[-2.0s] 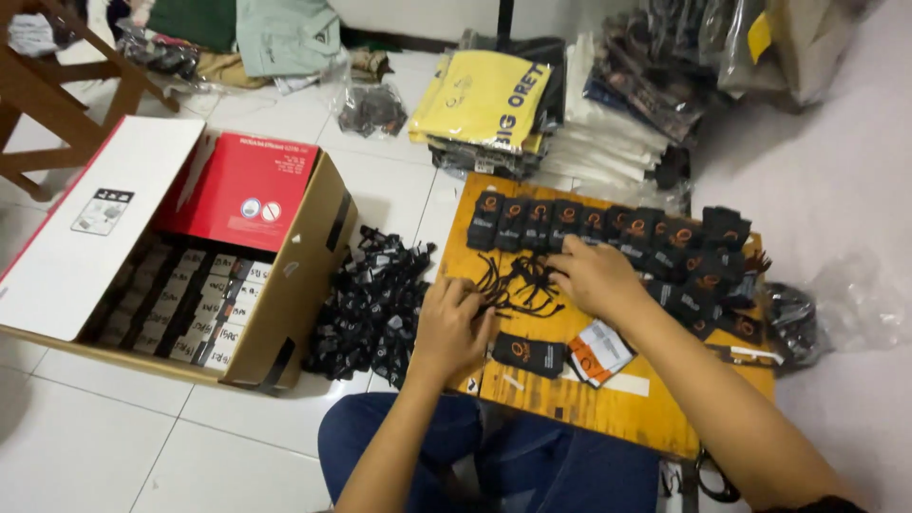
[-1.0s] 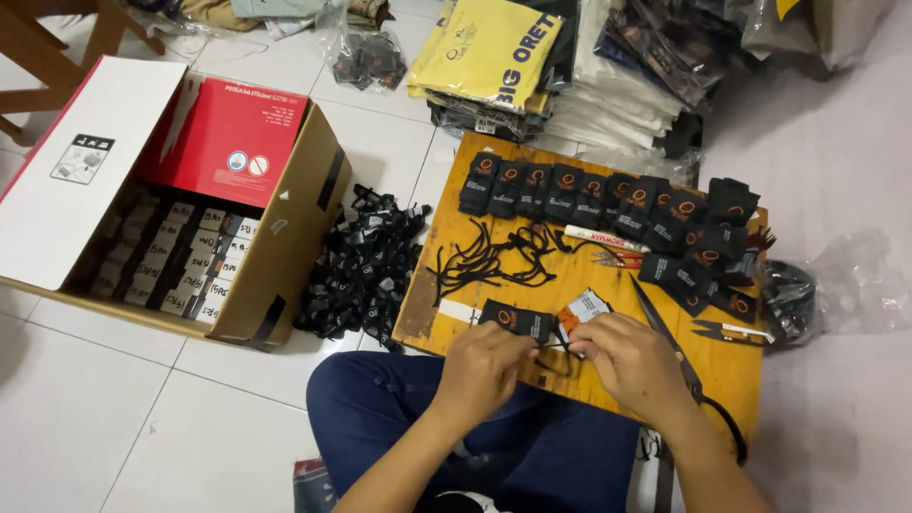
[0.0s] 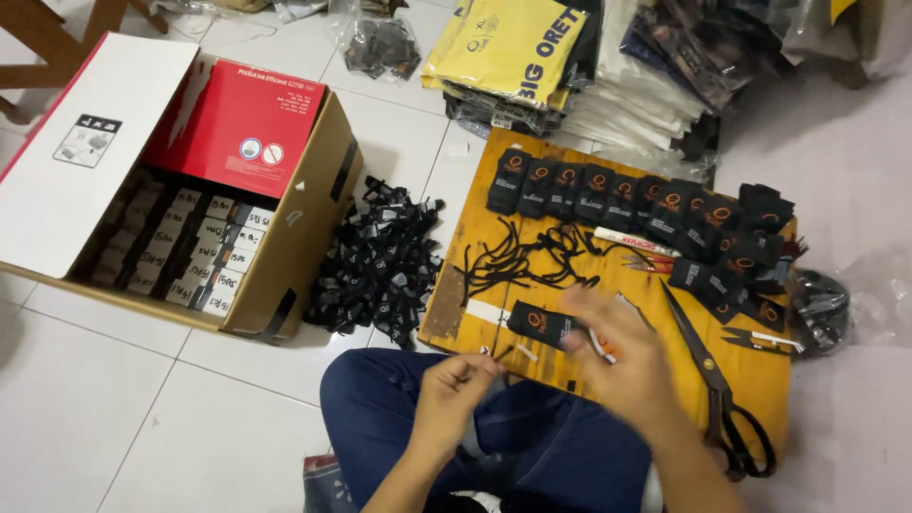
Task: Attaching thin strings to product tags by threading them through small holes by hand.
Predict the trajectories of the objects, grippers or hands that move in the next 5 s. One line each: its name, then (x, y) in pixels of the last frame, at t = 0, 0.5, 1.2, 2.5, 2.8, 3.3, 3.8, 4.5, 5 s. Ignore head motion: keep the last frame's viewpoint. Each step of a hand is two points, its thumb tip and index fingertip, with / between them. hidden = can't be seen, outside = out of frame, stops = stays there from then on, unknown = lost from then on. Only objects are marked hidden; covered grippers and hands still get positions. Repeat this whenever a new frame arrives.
stack of black tags with orange logo and orange-white back: (546, 326) (546, 326) (546, 326) (525, 331) (520, 337) (517, 340) (525, 340) (524, 341) (617, 320)
thin black string: (502, 353) (538, 367) (583, 365) (477, 351) (479, 351) hidden hidden hidden hidden
left hand: (490, 373)/(499, 370) (514, 383)/(522, 387) (533, 410)/(538, 406) (460, 355)/(470, 350) (520, 379)/(474, 317) (534, 364)/(510, 328) (527, 350)/(510, 332) (528, 350)/(507, 335) (541, 314)/(539, 320)
right hand: (567, 339)/(566, 302) (564, 359)/(556, 353) (601, 357)/(603, 350) (548, 351)/(519, 308) (540, 353)/(510, 311) (536, 349)/(521, 309) (548, 343)/(543, 325) (554, 345)/(540, 326) (626, 342)/(632, 317)

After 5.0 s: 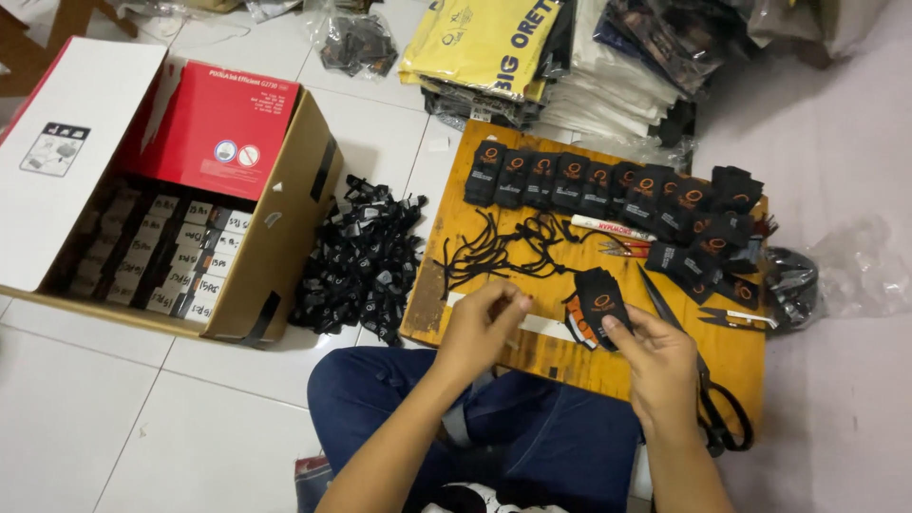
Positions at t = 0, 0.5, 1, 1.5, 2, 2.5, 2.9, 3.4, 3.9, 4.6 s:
stack of black tags with orange logo and orange-white back: (603, 308) (516, 331) (502, 338) (506, 341) (504, 340) (505, 339) (502, 340) (501, 336) (500, 346) (507, 351)
thin black string: hidden (501, 358) (511, 318) (513, 319) (516, 321) (519, 328) (524, 329) (515, 331) hidden hidden
left hand: (526, 304)/(524, 310) (495, 359)/(497, 356) (492, 365)/(487, 361) (498, 366)/(496, 359) (497, 362)/(498, 351) (498, 354)/(489, 355) (496, 360)/(491, 354) (500, 341)/(492, 340) (504, 351)/(495, 347) (506, 359)/(495, 327)
right hand: (611, 330)/(617, 305) (523, 350)/(523, 313) (513, 353)/(515, 295) (541, 318)/(527, 302) (541, 313)/(525, 309) (528, 327)/(514, 336) (543, 333)/(496, 334) (530, 333)/(505, 335) (507, 337)/(480, 316) (505, 337)/(502, 303)

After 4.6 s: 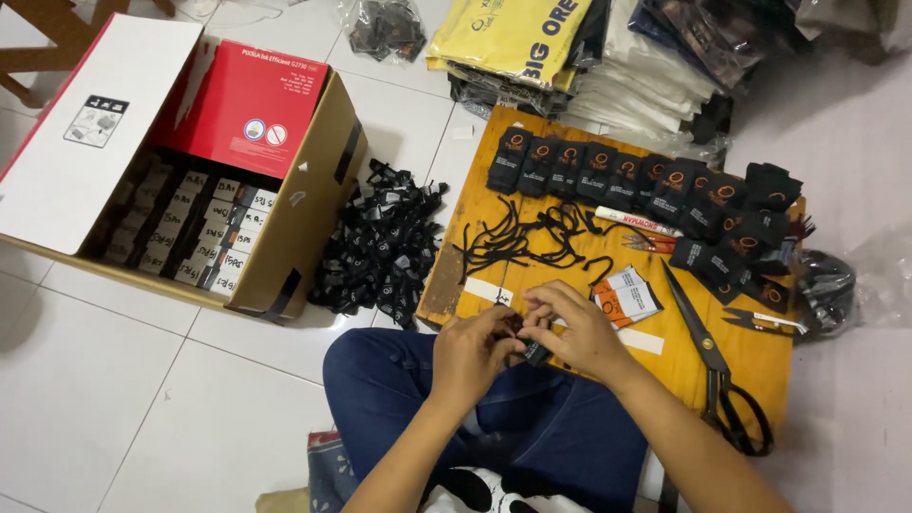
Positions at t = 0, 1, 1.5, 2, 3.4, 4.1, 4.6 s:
left hand: (523, 347)/(512, 315) (509, 340)/(510, 330) (508, 336)/(513, 326) (513, 337)/(511, 333) (522, 345)/(517, 340) (513, 339)/(511, 337) (513, 340)/(511, 338)
right hand: (523, 326)/(521, 291) (522, 331)/(525, 339) (524, 329)/(524, 340) (530, 324)/(526, 336) (534, 328)/(529, 330) (526, 338)/(524, 332) (526, 335)/(528, 339)

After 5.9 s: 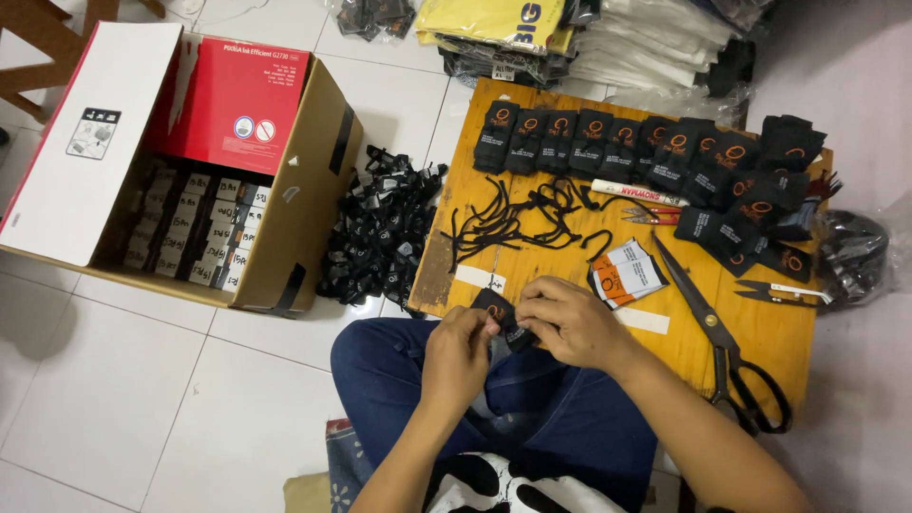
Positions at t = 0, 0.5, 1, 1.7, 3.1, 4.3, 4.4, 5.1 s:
left hand: (496, 325)/(495, 329) (496, 329)/(488, 334) (493, 332)/(486, 334) (497, 324)/(489, 328) (503, 332)/(497, 301) (489, 323)/(486, 311) (487, 322)/(483, 327) (491, 327)/(496, 326)
right hand: (522, 317)/(514, 321) (506, 331)/(520, 339) (510, 325)/(510, 332) (518, 317)/(520, 317) (522, 314)/(519, 311) (530, 315)/(530, 308) (532, 314)/(528, 310) (523, 323)/(524, 319)

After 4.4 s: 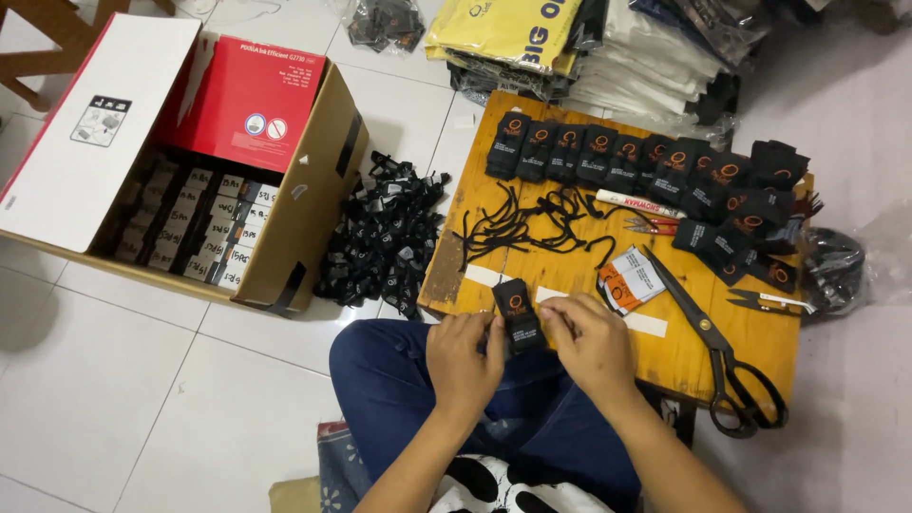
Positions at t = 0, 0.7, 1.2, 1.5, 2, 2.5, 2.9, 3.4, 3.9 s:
left hand: (502, 318)/(497, 324) (505, 323)/(510, 322) (507, 327)/(508, 325) (505, 328)/(505, 326) (525, 330)/(523, 323) (527, 332)/(524, 328) (522, 329)/(523, 326) (501, 332)/(516, 319) (497, 324)/(518, 320)
right hand: (544, 312)/(541, 309) (536, 321)/(536, 317) (539, 320)/(539, 321) (540, 320)/(543, 325) (537, 323)/(538, 329) (534, 321)/(529, 328) (535, 336)/(528, 322) stops

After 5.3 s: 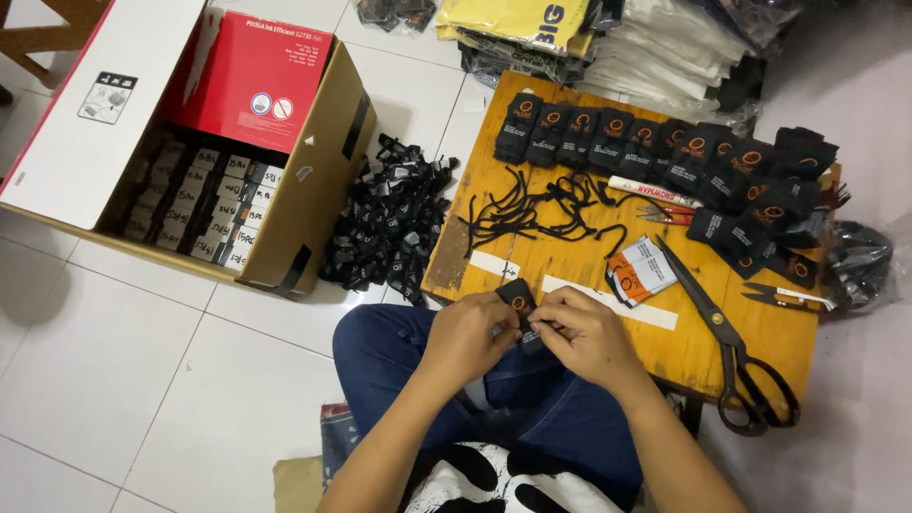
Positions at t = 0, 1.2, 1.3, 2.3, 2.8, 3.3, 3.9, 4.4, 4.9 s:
stack of black tags with orange logo and orange-white back: (523, 315) (532, 302) (532, 300) (538, 313) (488, 322) (462, 327) (472, 323) (485, 320) (528, 273)
thin black string: (523, 319) (534, 304) (536, 303) hidden hidden hidden hidden hidden hidden
thin black string: hidden hidden hidden hidden hidden hidden (541, 236) (586, 251) (622, 288)
left hand: (513, 333)/(515, 326) (517, 326)/(520, 310) (519, 319)/(521, 307) (541, 318)/(536, 311) (483, 329)/(488, 321) (456, 334)/(462, 326) (466, 331)/(471, 325) (476, 329)/(483, 318) (511, 287)/(520, 276)
right hand: (537, 327)/(532, 325) (553, 302)/(549, 301) (553, 298)/(548, 299) (579, 298)/(575, 298) (630, 231)/(676, 184) (514, 230)/(513, 228) (554, 223)/(553, 213) (594, 234)/(582, 235) (628, 256)/(617, 255)

